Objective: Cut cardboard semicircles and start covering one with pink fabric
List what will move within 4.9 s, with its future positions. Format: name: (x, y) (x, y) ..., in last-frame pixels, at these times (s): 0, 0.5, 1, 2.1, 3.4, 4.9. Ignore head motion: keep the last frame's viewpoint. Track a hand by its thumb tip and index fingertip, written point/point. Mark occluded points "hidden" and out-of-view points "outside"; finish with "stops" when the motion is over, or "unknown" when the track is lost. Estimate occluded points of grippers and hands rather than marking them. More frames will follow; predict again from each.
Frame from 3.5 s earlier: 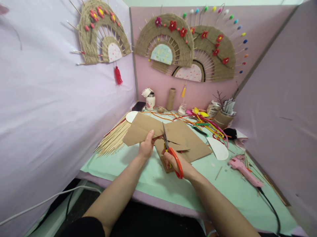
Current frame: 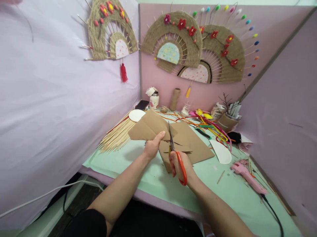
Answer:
brown cardboard piece trimmed to a semicircle: hidden (152, 126) (151, 127) (152, 124) (156, 126) (159, 127)
right hand: (166, 151)/(171, 160) (166, 150)/(171, 159) (170, 153)/(167, 160) (170, 149)/(175, 160) (172, 148)/(177, 160) (173, 148)/(174, 158)

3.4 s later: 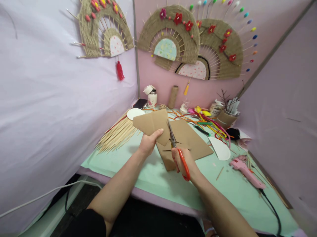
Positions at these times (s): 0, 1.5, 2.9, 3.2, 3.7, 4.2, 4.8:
brown cardboard piece trimmed to a semicircle: (154, 125) (157, 126) (155, 124) (158, 125) (160, 128) stops
right hand: (170, 146)/(176, 158) (171, 146)/(173, 157) (173, 143)/(173, 152) (175, 143)/(171, 151) (178, 144)/(170, 152) (176, 144)/(171, 154) (174, 145)/(176, 156)

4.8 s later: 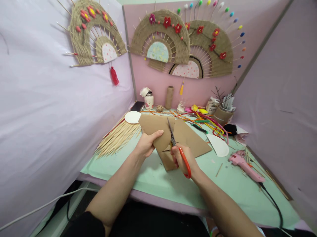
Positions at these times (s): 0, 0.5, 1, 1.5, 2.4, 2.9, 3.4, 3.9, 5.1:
left hand: (164, 130)/(161, 122) (162, 129)/(160, 124) (159, 126)/(156, 123) (159, 125)/(156, 120) (163, 131)/(159, 123) (163, 131)/(159, 124) (163, 131)/(159, 122) (163, 126)/(161, 122) (169, 130)/(168, 126)
right hand: (170, 145)/(173, 156) (170, 145)/(175, 156) (164, 153)/(167, 155) (168, 144)/(170, 153) unknown

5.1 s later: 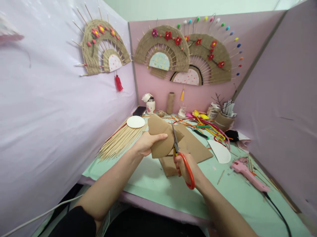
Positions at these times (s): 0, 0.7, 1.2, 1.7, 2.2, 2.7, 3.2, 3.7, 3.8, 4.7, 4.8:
brown cardboard piece trimmed to a semicircle: (161, 136) (160, 134) (163, 137) (162, 138) (162, 139) (161, 138) (161, 143) (160, 144) (159, 144) (157, 144) (157, 147)
right hand: (173, 154)/(178, 164) (172, 151)/(182, 162) (181, 155)/(175, 159) (174, 156)/(178, 162) (173, 154)/(181, 165) (175, 153)/(186, 161) (184, 157)/(179, 165) (180, 156)/(182, 167) (179, 157)/(183, 167) (175, 156)/(183, 165) (175, 156)/(181, 165)

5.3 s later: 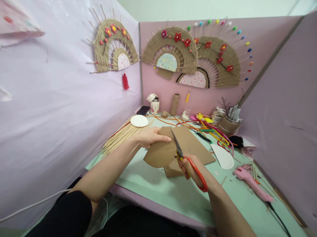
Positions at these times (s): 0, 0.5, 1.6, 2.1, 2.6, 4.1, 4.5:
left hand: (173, 141)/(174, 139) (173, 140)/(173, 139) (176, 140)/(173, 143) (175, 137)/(173, 141) (175, 139)/(167, 145) stops
right hand: (180, 157)/(183, 168) (178, 157)/(188, 168) (179, 159)/(184, 169) (177, 157)/(187, 169) (185, 164)/(180, 169) (186, 163)/(182, 170) (181, 164)/(183, 171)

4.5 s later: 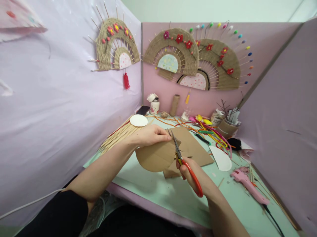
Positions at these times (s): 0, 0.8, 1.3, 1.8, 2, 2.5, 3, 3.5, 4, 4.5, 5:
red-handled scissors: (181, 159) (182, 159) (181, 158) (181, 160) (182, 156) (190, 147) (193, 145) (201, 143) (188, 147) (181, 136) (174, 126)
brown cardboard piece trimmed to a semicircle: (156, 153) (155, 155) (156, 156) (156, 157) (158, 157) (166, 147) (169, 148) (165, 142) (147, 132) (147, 134) (152, 135)
brown cardboard semicircle: hidden hidden hidden hidden hidden hidden hidden hidden (181, 134) (174, 131) (166, 128)
left hand: (173, 139)/(167, 145) (172, 140)/(165, 146) (172, 140)/(170, 146) (173, 141)/(170, 148) (174, 140)/(171, 146) (167, 128)/(167, 132) (163, 129)/(164, 134) (164, 140)/(166, 139) (143, 131)/(144, 128) (142, 132)/(144, 130) (140, 131)/(149, 131)
right hand: (179, 165)/(181, 172) (176, 161)/(186, 172) (179, 163)/(180, 170) (175, 162)/(181, 172) (177, 156)/(184, 169) (175, 151)/(183, 153) (177, 147)/(185, 148) (188, 140)/(189, 148) (181, 150)/(188, 153) unknown

